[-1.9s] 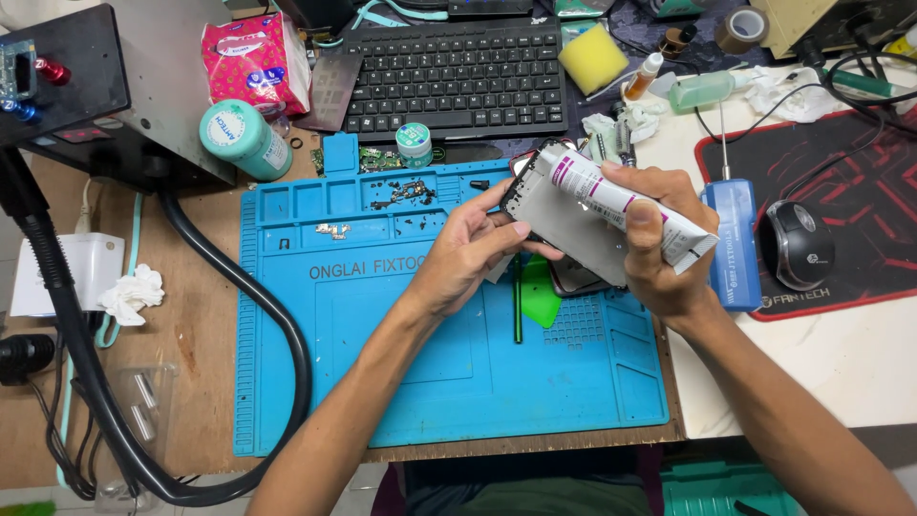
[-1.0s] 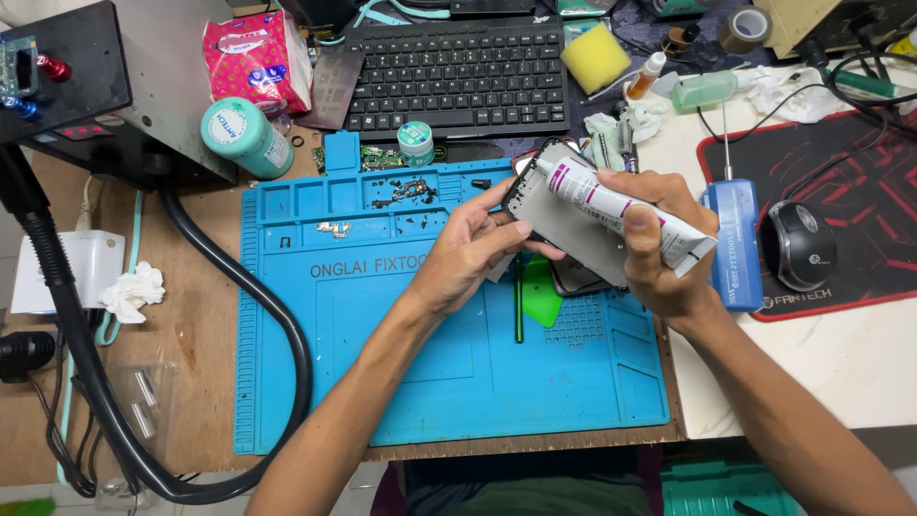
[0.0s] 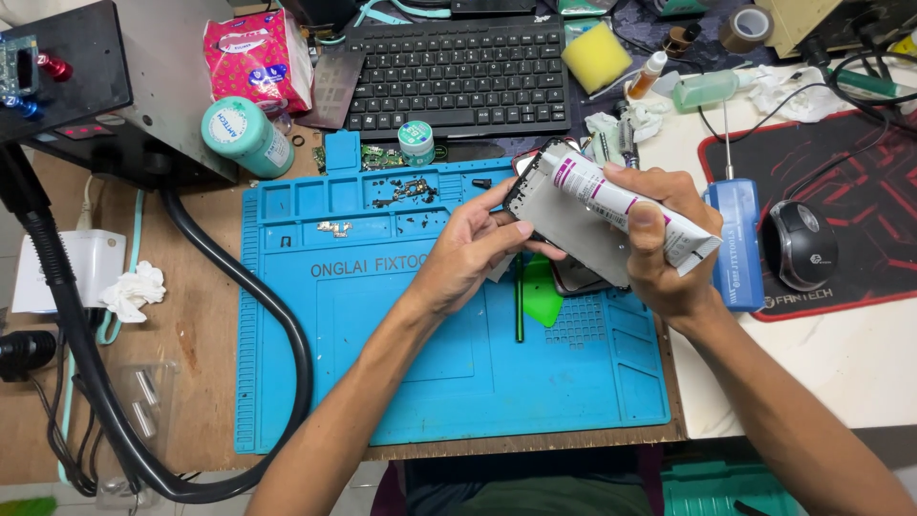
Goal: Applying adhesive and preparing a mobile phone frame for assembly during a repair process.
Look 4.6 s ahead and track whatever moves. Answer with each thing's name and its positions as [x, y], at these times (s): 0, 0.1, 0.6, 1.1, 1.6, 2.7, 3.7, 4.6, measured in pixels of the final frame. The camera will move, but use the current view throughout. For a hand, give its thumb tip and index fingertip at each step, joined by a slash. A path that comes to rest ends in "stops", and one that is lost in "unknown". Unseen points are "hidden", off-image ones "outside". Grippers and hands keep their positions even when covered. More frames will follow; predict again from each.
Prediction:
white and purple glue tube: [630, 209] [627, 212] [625, 214] [623, 215] [622, 217] [617, 221] [613, 224] [699, 163]
right hand: [651, 203]/[624, 168] [649, 208]/[621, 174] [646, 214]/[618, 177] [644, 216]/[615, 179] [642, 217]/[614, 181] [631, 220]/[605, 183] [627, 222]/[600, 189] [694, 207]/[703, 152]

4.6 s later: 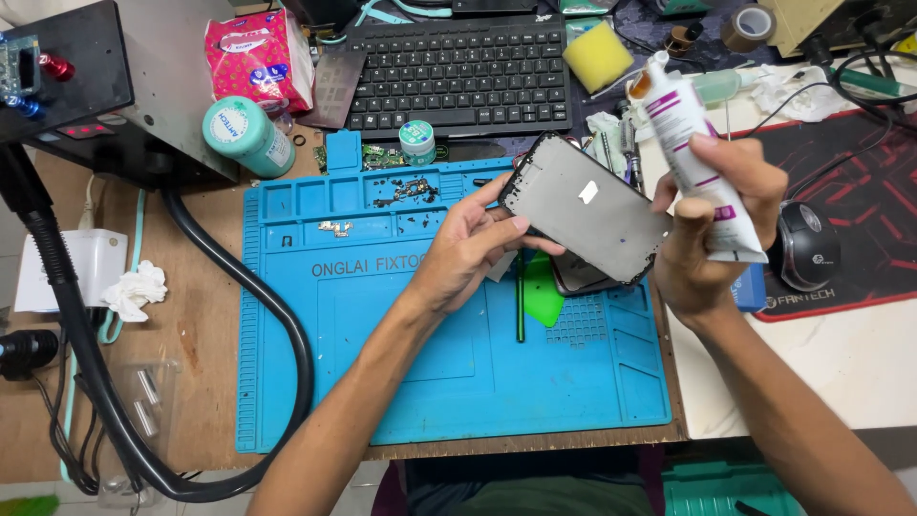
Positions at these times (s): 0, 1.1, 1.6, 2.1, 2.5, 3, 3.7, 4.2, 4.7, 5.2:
white and purple glue tube: [699, 162] [679, 132] [696, 146] [570, 293] [553, 301] [548, 302] [550, 298] [552, 296] stops
gray phone frame with black rim: [587, 209] [557, 226] [494, 196] [527, 215] [533, 220] stops
left hand: [529, 222]/[544, 175] [494, 175]/[582, 195] [453, 156]/[541, 181] [496, 173]/[549, 200] [502, 179]/[552, 208] stops
right hand: [695, 206]/[703, 152] [622, 161]/[675, 105] [689, 144]/[696, 115] [573, 305]/[556, 274] [555, 317]/[534, 284] [548, 317]/[524, 285] [549, 309]/[524, 280] [549, 307]/[526, 278] [550, 306]/[529, 277] [553, 300]/[532, 272]

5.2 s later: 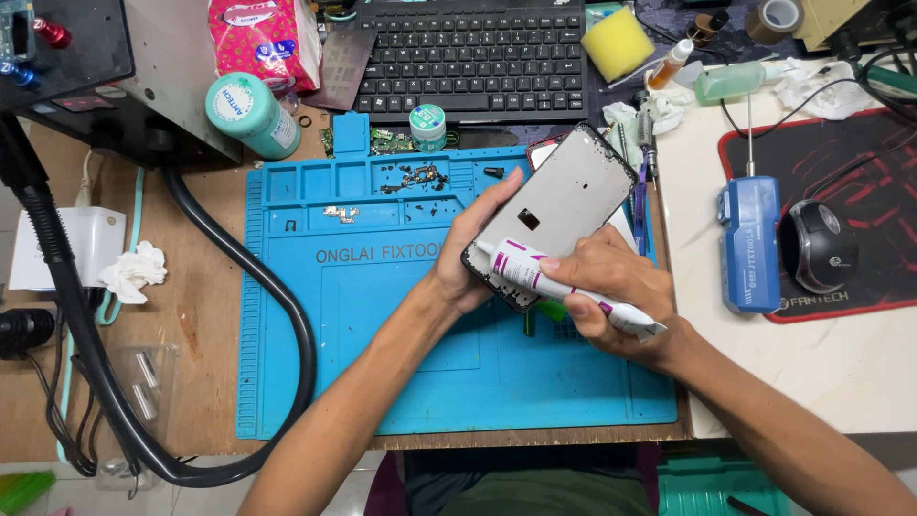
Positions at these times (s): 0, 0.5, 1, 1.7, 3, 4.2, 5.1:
white and purple glue tube: [570, 287] [574, 282] [573, 284] [578, 280] [580, 280] [624, 241] [622, 245]
right hand: [569, 296]/[548, 266] [571, 293]/[550, 264] [572, 291]/[552, 265] [576, 287]/[556, 261] [577, 288]/[557, 261] [632, 238]/[616, 211] [632, 238]/[613, 213]

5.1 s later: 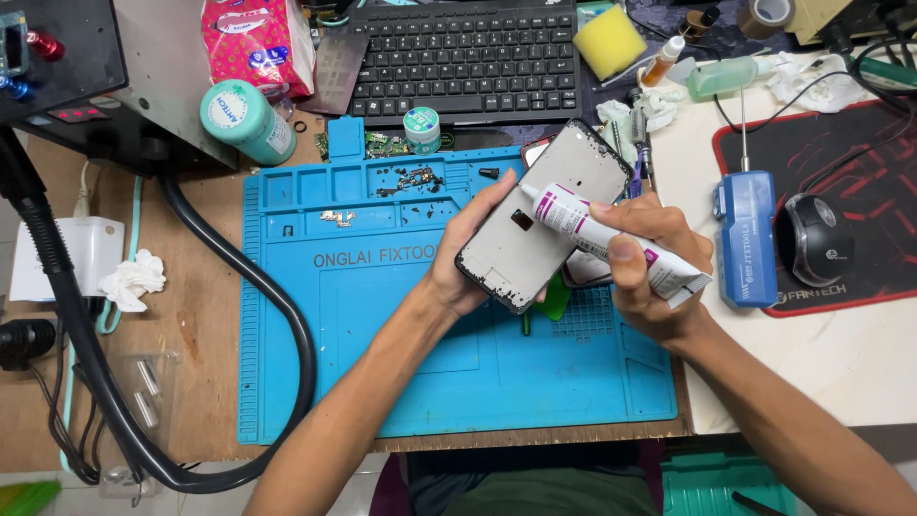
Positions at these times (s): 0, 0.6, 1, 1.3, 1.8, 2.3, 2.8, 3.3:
white and purple glue tube: [615, 242] [611, 245] [604, 250] [604, 250] [600, 254] [606, 247] [600, 253] [596, 257]
right hand: [624, 235]/[605, 211] [620, 240]/[601, 214] [614, 246]/[598, 223] [615, 248]/[598, 223] [606, 253]/[590, 228] [614, 246]/[597, 222] [607, 253]/[588, 228] [603, 259]/[587, 232]

